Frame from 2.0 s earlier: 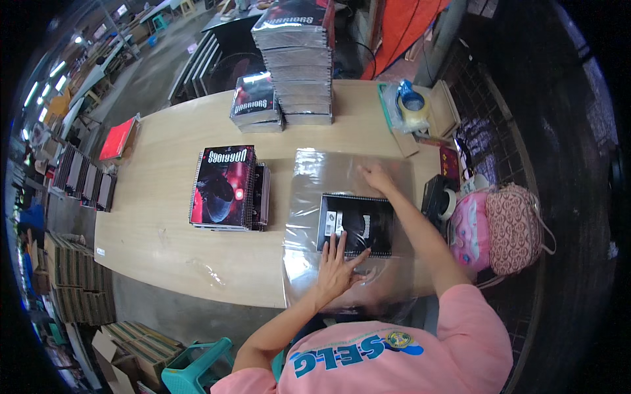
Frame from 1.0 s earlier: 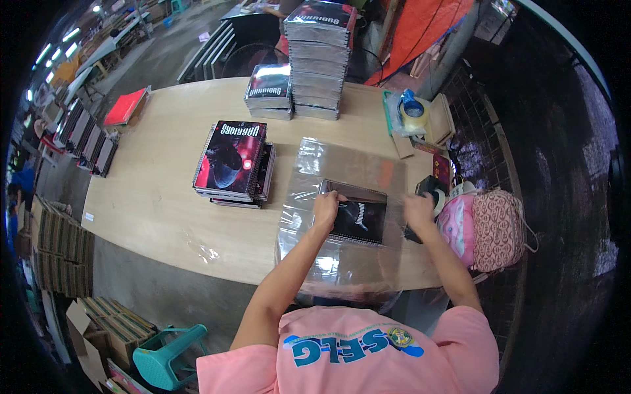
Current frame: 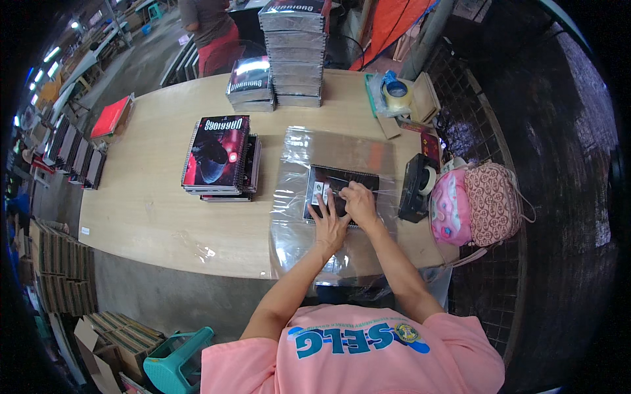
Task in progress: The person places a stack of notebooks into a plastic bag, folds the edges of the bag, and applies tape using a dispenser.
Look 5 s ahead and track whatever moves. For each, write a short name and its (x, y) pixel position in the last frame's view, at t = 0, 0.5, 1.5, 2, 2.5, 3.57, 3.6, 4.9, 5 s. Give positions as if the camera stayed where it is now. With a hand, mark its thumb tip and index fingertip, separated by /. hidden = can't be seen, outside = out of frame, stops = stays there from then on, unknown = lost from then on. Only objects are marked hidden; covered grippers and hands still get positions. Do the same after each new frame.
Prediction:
stack of black and red spiral notebooks: (342, 195) (342, 195) (342, 195) (342, 195) (340, 201) (344, 204) (346, 203) (351, 205) (352, 201)
left hand: (343, 225)/(350, 203) (330, 232)/(335, 214) (332, 220)/(341, 201) (332, 225)/(338, 201) (327, 224)/(330, 224) (326, 225)/(322, 210) (323, 226)/(322, 211) (328, 242)/(348, 205) (327, 238)/(346, 204)
right hand: (346, 198)/(343, 195) (339, 218)/(342, 195) (423, 220)/(418, 220) (346, 197)/(375, 172) (332, 177)/(339, 151) (388, 192)/(400, 174) (397, 187)/(411, 167) (346, 184)/(359, 151) (360, 171)/(368, 157)

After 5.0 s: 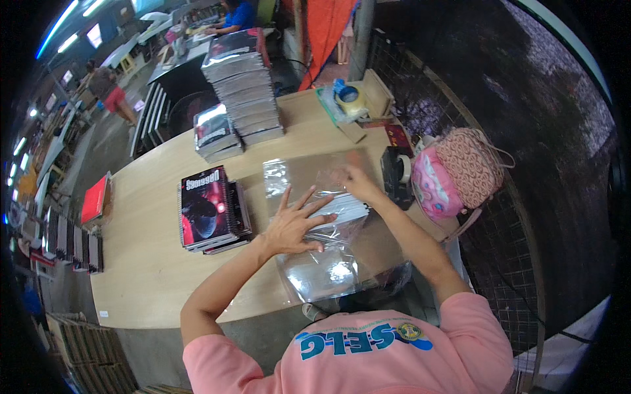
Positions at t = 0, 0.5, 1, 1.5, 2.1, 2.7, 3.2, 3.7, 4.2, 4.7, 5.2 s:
left hand: (327, 253)/(333, 217) (321, 261)/(329, 223) (320, 260)/(331, 222) (320, 255)/(334, 219) (328, 224)/(309, 205) (322, 209)/(309, 198) (319, 218)/(320, 213) (327, 230)/(323, 201) (334, 228)/(333, 198) stops
right hand: (336, 183)/(340, 167) (403, 184)/(417, 185) (404, 200)/(405, 202) (329, 205)/(326, 154) (364, 203)/(372, 177) (345, 200)/(339, 189) (349, 228)/(344, 228) (377, 214)/(380, 200) (409, 203)/(407, 207) (390, 221)/(387, 222) (338, 229)/(340, 233)

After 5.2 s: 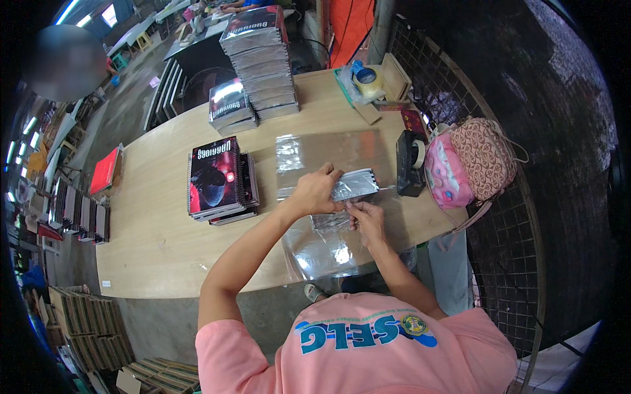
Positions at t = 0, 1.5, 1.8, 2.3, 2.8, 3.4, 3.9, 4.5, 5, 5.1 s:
stack of black and red spiral notebooks: (346, 191) (346, 192) (347, 192) (346, 191) (344, 189) (347, 184) (339, 206) stops
left hand: (342, 206)/(340, 174) (344, 203)/(338, 176) (344, 203)/(339, 176) (342, 202)/(339, 174) (347, 203)/(337, 175) (328, 194)/(302, 169) (328, 223)/(292, 187) (340, 231)/(310, 195) (335, 227)/(319, 210) (334, 231)/(325, 209)
right hand: (347, 206)/(348, 211) (356, 216)/(355, 210) (351, 222)/(351, 219) (352, 215)/(353, 220) (344, 206)/(367, 202) (362, 223)/(354, 218) (359, 224)/(370, 179) (356, 219)/(365, 182) (388, 186)/(397, 180) (371, 182)/(377, 176)

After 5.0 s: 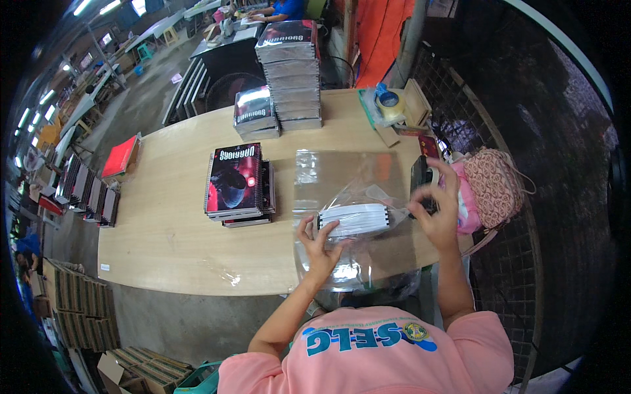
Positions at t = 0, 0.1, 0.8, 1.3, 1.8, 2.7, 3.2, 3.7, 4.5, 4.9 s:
left hand: (349, 242)/(336, 223) (348, 245)/(342, 223) (324, 268)/(362, 234) (344, 289)/(359, 259) (337, 257)/(352, 225) (325, 267)/(354, 225) (362, 189)/(354, 162) (342, 237)/(335, 222) (344, 220)/(342, 215) (337, 225)/(340, 225)
right hand: (407, 207)/(415, 202) (389, 201)/(396, 197) (369, 221)/(370, 216) (348, 216)/(361, 164) (372, 175)/(377, 171) (377, 206)/(389, 170) (369, 237)/(373, 208) (365, 236)/(373, 221) (369, 216)/(366, 205) (363, 241)/(360, 238)

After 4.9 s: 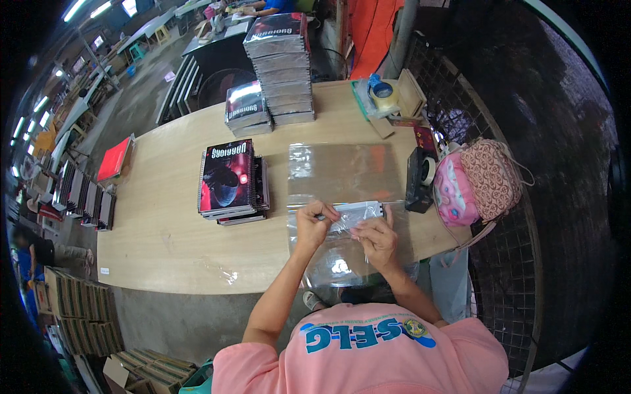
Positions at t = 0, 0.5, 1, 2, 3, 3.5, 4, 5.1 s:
stack of black and red spiral notebooks: (350, 216) (350, 214) (351, 216) (348, 224) (236, 95) stops
clear plastic wrapping sheet: (348, 218) (350, 215) (351, 217) (348, 224) (236, 95) stops
stack of black and red spiral notebooks: (227, 177) (227, 177) (227, 177) (227, 177) (227, 177) (227, 177) (230, 179) (352, 189)
left hand: (330, 220)/(333, 220) (339, 228)/(351, 198) (340, 229)/(345, 200) (355, 260)/(368, 231) (229, 101)/(223, 97) (232, 101)/(238, 99) (206, 212)/(207, 210) (340, 212)/(315, 182)
right hand: (357, 236)/(353, 233) (361, 242)/(354, 233) (425, 190)/(425, 191) (384, 231)/(370, 225) (294, 148)/(298, 142) (268, 105)/(276, 114) (262, 195)/(284, 198) (358, 215)/(376, 184)

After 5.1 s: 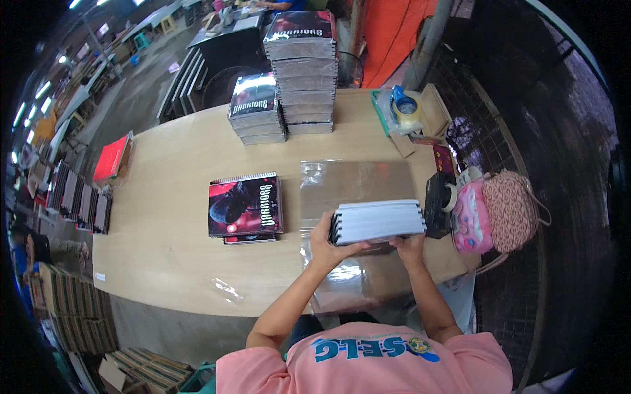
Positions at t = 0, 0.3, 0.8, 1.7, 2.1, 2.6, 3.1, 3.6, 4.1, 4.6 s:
clear plastic wrapping sheet: (359, 236) (359, 236) (359, 236) (358, 231) (361, 239) (363, 247) (366, 217) (358, 213) stops
left hand: (364, 248)/(338, 213) (361, 252)/(335, 218) (350, 239)/(358, 240) (354, 297)/(354, 286) (335, 295)/(338, 290) (340, 286)/(343, 277) (311, 220)/(316, 219) (377, 271)/(382, 245) (377, 275)/(382, 250) (377, 259)/(375, 238)
right hand: (379, 246)/(398, 213) (379, 232)/(387, 213) (352, 195)/(364, 193) (365, 211)/(370, 201) (352, 315)/(358, 277) (382, 283)/(381, 276) (417, 216)/(419, 213) (401, 198)/(404, 194) (361, 177)/(368, 180) (365, 169)/(366, 166)

